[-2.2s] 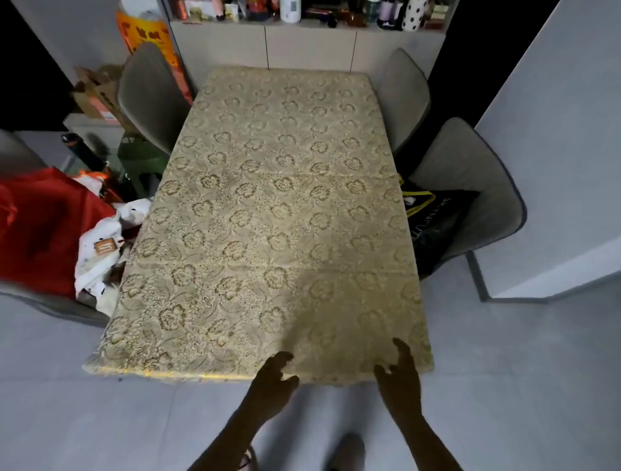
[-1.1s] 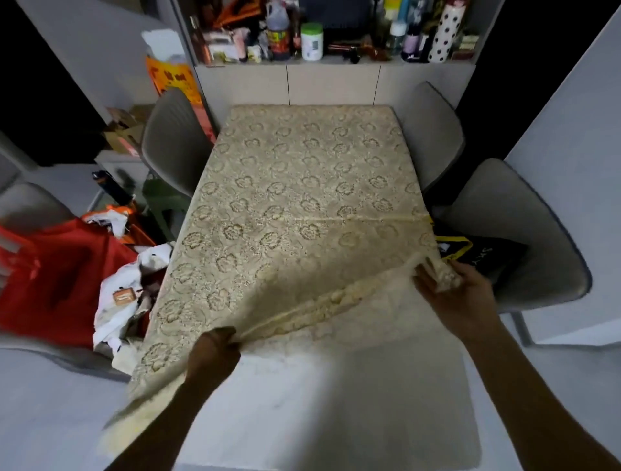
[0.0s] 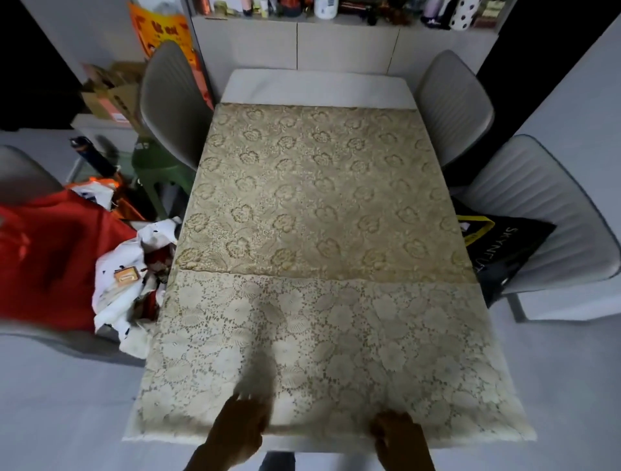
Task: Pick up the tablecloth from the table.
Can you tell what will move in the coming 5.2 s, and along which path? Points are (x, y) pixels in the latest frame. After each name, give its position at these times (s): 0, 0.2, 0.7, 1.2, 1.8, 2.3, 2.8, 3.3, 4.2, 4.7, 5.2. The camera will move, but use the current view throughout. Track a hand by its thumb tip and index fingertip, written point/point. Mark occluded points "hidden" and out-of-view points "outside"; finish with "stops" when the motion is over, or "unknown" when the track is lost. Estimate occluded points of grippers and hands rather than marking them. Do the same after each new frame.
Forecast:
gold and cream lace tablecloth: (325, 257) (325, 264) (316, 246) (317, 235) (320, 233) (345, 283) (354, 277) (354, 277) (364, 279) (353, 294) (320, 346)
left hand: (262, 423)/(267, 420) (269, 404)/(272, 395) (257, 299)/(269, 264) (244, 196)/(249, 181) (255, 333)/(248, 311) (277, 431)/(276, 418) (258, 346)/(258, 325) (246, 247)/(249, 208) (212, 317)/(210, 301) outside/(211, 448) outside
right hand: outside/(377, 458) (375, 407)/(369, 391) (359, 299)/(357, 273) (365, 200)/(373, 185) (337, 350)/(336, 330) (374, 435)/(372, 416) (347, 351)/(341, 341) (311, 242)/(321, 210) (240, 380)/(244, 354) outside/(282, 466) outside

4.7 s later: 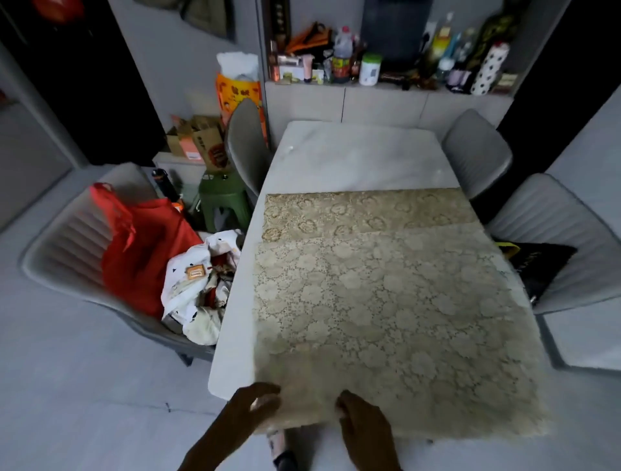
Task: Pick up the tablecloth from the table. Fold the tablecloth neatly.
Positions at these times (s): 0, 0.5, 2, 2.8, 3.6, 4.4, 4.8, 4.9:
gold and cream lace tablecloth: (388, 306) (363, 337) outside outside outside outside outside outside
left hand: (284, 407)/(281, 387) outside unknown
right hand: (340, 425)/(340, 408) outside unknown

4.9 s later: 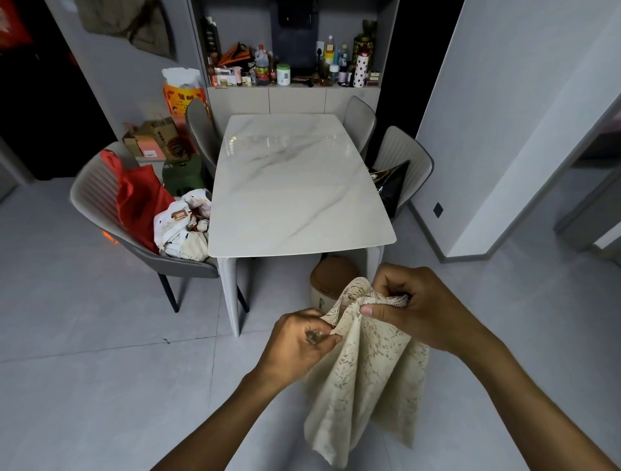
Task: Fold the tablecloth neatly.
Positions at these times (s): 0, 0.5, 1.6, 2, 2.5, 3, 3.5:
gold and cream lace tablecloth: (367, 369) (370, 372) (334, 370) (326, 372) (309, 381) (324, 368) (331, 353)
left hand: (341, 337)/(338, 333) (344, 329)/(338, 306) (354, 316)/(342, 288) (268, 387)/(271, 371) (245, 330)/(253, 325) (334, 310)/(336, 315) (319, 293)/(324, 292)
right hand: (362, 307)/(388, 302) (375, 305)/(403, 304) (350, 308)/(358, 312) (355, 295)/(361, 307) (367, 321)/(371, 326) (350, 314)/(355, 319) (354, 298)/(352, 290)

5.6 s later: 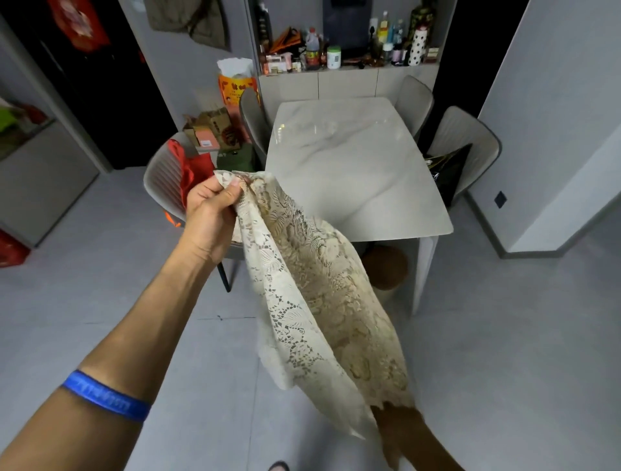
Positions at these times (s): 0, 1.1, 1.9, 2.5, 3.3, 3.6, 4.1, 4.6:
gold and cream lace tablecloth: (320, 306) (323, 290) (335, 285) (339, 301) (412, 337) (407, 318) (420, 311) (314, 363)
left hand: (240, 189)/(250, 185) (184, 221)/(188, 220) (182, 223)/(181, 218) (171, 244)/(171, 233) (403, 364)/(399, 352) (354, 341)/(351, 348) (342, 313)/(333, 319) (327, 335)/(317, 324)
right hand: (380, 454)/(364, 401) (497, 272)/(503, 269) (500, 249)/(525, 257) (493, 249)/(505, 252) (403, 211)/(399, 210) (518, 205)/(517, 203) (541, 233)/(577, 221) (376, 300)/(369, 299)

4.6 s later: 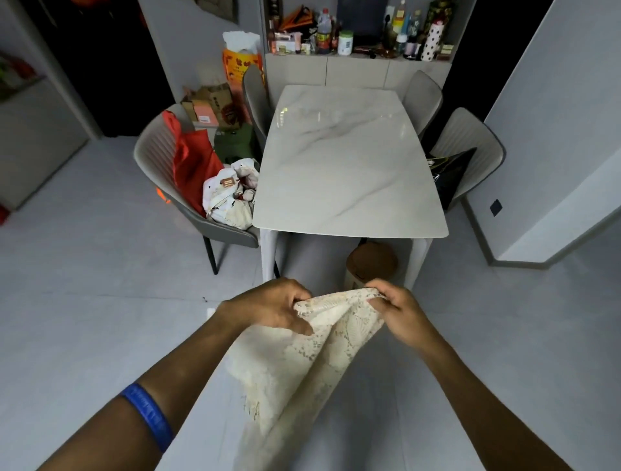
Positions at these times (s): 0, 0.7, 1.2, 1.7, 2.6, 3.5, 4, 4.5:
gold and cream lace tablecloth: (296, 359) (319, 311) (318, 313) (313, 338) (355, 313) (335, 326) (325, 329) (354, 314)
left hand: (312, 331)/(303, 320) (246, 285)/(244, 286) (353, 263)/(347, 253) (311, 297)/(314, 277) (299, 328)/(287, 333) (306, 267)/(305, 272) (271, 295)/(269, 301) (272, 309)/(267, 313)
right hand: (367, 299)/(359, 298) (390, 278)/(390, 288) (341, 270)/(340, 269) (363, 271)/(352, 250) (427, 243)/(424, 259) (381, 299)/(389, 270) (361, 272)/(348, 262) (367, 257)/(372, 266)

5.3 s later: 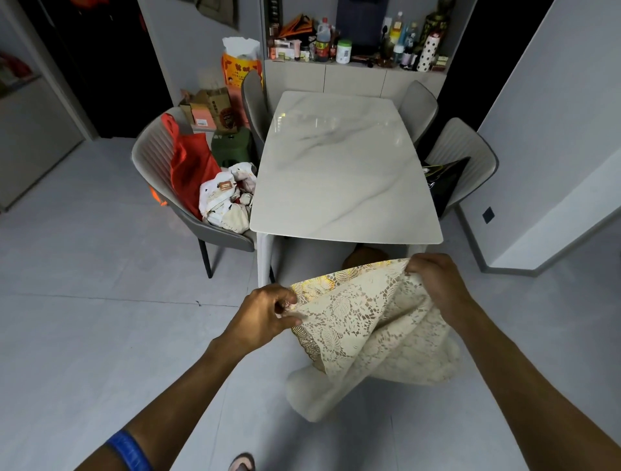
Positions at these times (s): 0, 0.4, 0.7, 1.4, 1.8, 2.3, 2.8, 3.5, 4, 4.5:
gold and cream lace tablecloth: (369, 325) (377, 331) (383, 335) (370, 328) (366, 321) (334, 311) (334, 310) (387, 336) (358, 327) (327, 328)
left hand: (303, 323)/(296, 310) (321, 329)/(317, 320) (308, 315)/(304, 314) (290, 289)/(291, 289) (297, 286)/(294, 281) (286, 246)/(301, 255) (252, 236)/(282, 235) (318, 357)/(307, 335) (299, 309)/(303, 308) (300, 287)/(288, 285)
right hand: (405, 267)/(406, 273) (382, 266)/(390, 276) (399, 266)/(403, 273) (422, 279)/(427, 294) (423, 279)/(428, 292) (413, 314)/(415, 321) (395, 313)/(399, 326) (404, 272)/(390, 268) (461, 288)/(455, 302) (451, 322)/(452, 318)

